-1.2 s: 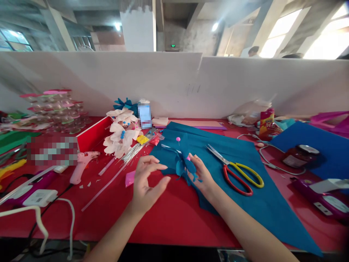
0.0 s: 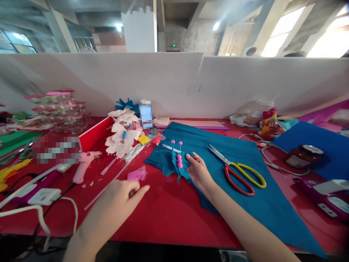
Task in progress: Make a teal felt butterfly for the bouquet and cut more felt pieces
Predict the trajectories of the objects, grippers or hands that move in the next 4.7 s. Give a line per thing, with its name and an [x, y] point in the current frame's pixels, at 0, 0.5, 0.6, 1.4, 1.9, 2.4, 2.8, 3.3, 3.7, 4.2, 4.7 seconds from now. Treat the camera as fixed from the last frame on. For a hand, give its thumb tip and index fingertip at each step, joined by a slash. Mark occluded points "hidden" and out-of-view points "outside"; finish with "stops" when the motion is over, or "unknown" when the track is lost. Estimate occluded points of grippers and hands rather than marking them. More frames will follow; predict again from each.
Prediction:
teal felt butterfly with pink beads: [179, 162] [172, 162] [171, 161] [123, 135] [125, 135] [121, 137] stops
small bag of pink beads: [136, 175] [136, 175] [136, 175] [136, 175] [136, 175] [136, 175] [136, 175] [154, 171] [167, 168] [170, 171] [166, 171]
left hand: [147, 187]/[139, 198] [166, 165]/[161, 159] [166, 160]/[160, 155] [114, 133]/[112, 135] [119, 135]/[117, 136] [112, 136]/[109, 132] [137, 149]/[131, 134] [158, 176]/[156, 170] [169, 172]/[169, 169] [168, 175]/[170, 172] [168, 173]/[166, 175]
right hand: [186, 155]/[190, 157] [184, 157]/[189, 160] [184, 157]/[189, 161] [185, 155]/[185, 158] [185, 157]/[184, 159] [185, 157]/[183, 160] [183, 157]/[182, 160] [176, 163]/[174, 164] [173, 167]/[172, 168] [172, 170]/[168, 172] [168, 179]/[164, 182]

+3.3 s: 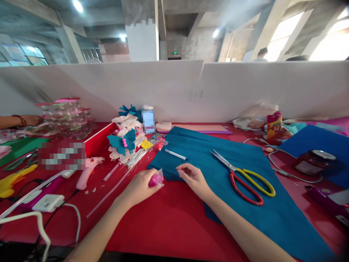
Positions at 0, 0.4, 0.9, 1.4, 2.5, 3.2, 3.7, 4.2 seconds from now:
small bag of pink beads: [156, 179] [170, 174] [173, 178] [169, 179] [167, 174] [168, 182] [166, 181] [166, 184]
left hand: [160, 183]/[159, 177] [172, 179]/[171, 176] [171, 182]/[172, 179] [171, 180]/[169, 183] [172, 175]/[172, 164] [172, 168]/[173, 170] [172, 168]/[173, 168] [171, 172]/[171, 173]
right hand: [179, 170]/[177, 171] [176, 175]/[175, 175] [175, 177]/[171, 179] [171, 187]/[166, 190] [170, 172]/[167, 171] [172, 170]/[172, 167] [173, 169]/[173, 172] [173, 172]/[171, 175]

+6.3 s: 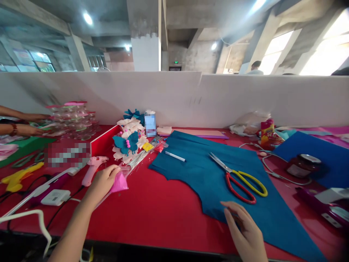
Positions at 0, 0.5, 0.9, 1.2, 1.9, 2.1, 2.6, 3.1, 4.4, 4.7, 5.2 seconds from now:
small bag of pink beads: [120, 181] [123, 171] stops
left hand: [119, 168]/[120, 172] [149, 177]/[150, 168] [176, 181]/[177, 171] [172, 184]/[174, 173] [162, 182]/[156, 168] [171, 182]/[171, 168] [173, 185]/[174, 188] [160, 170]/[160, 174] [154, 165]/[154, 166] [168, 173]/[173, 166] [172, 177]/[180, 178]
right hand: [225, 208]/[221, 203] [216, 215]/[211, 209] [235, 178]/[240, 173] [233, 180]/[240, 173] stops

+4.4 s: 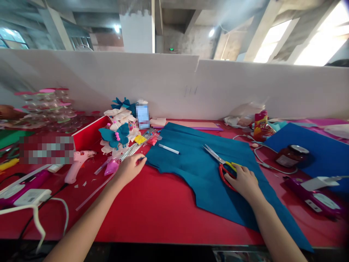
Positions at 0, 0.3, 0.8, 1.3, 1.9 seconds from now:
scissors with red and yellow handles: [227, 167] [228, 167] [228, 169] [228, 160] [200, 150]
large teal felt sheet: [219, 173] [219, 173] [219, 174] [210, 184] [207, 186]
left hand: [146, 159]/[146, 160] [161, 167]/[166, 160] [166, 170]/[173, 171] [146, 179]/[161, 173] [202, 249]/[210, 239]
right hand: [225, 171]/[233, 164] [226, 171]/[233, 164] [225, 172]/[232, 165] [230, 168]/[229, 159] [202, 155]/[199, 147]

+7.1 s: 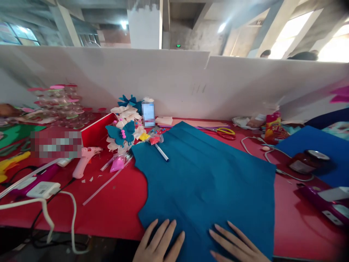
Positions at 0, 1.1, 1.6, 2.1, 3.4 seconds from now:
large teal felt sheet: [203, 188] [206, 193] [204, 192] [198, 167] [193, 171]
left hand: [180, 257]/[185, 234] [147, 256]/[175, 238] [151, 258]/[167, 235] [152, 256]/[160, 252] outside/[162, 245]

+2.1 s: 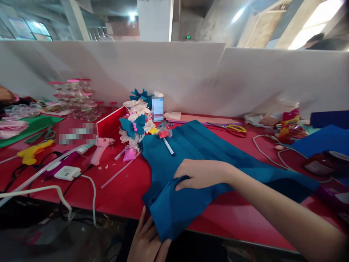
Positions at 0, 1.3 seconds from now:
left hand: [164, 236]/[170, 234] [168, 245]/[173, 227]
right hand: [175, 191]/[184, 192] [181, 201]/[177, 211]

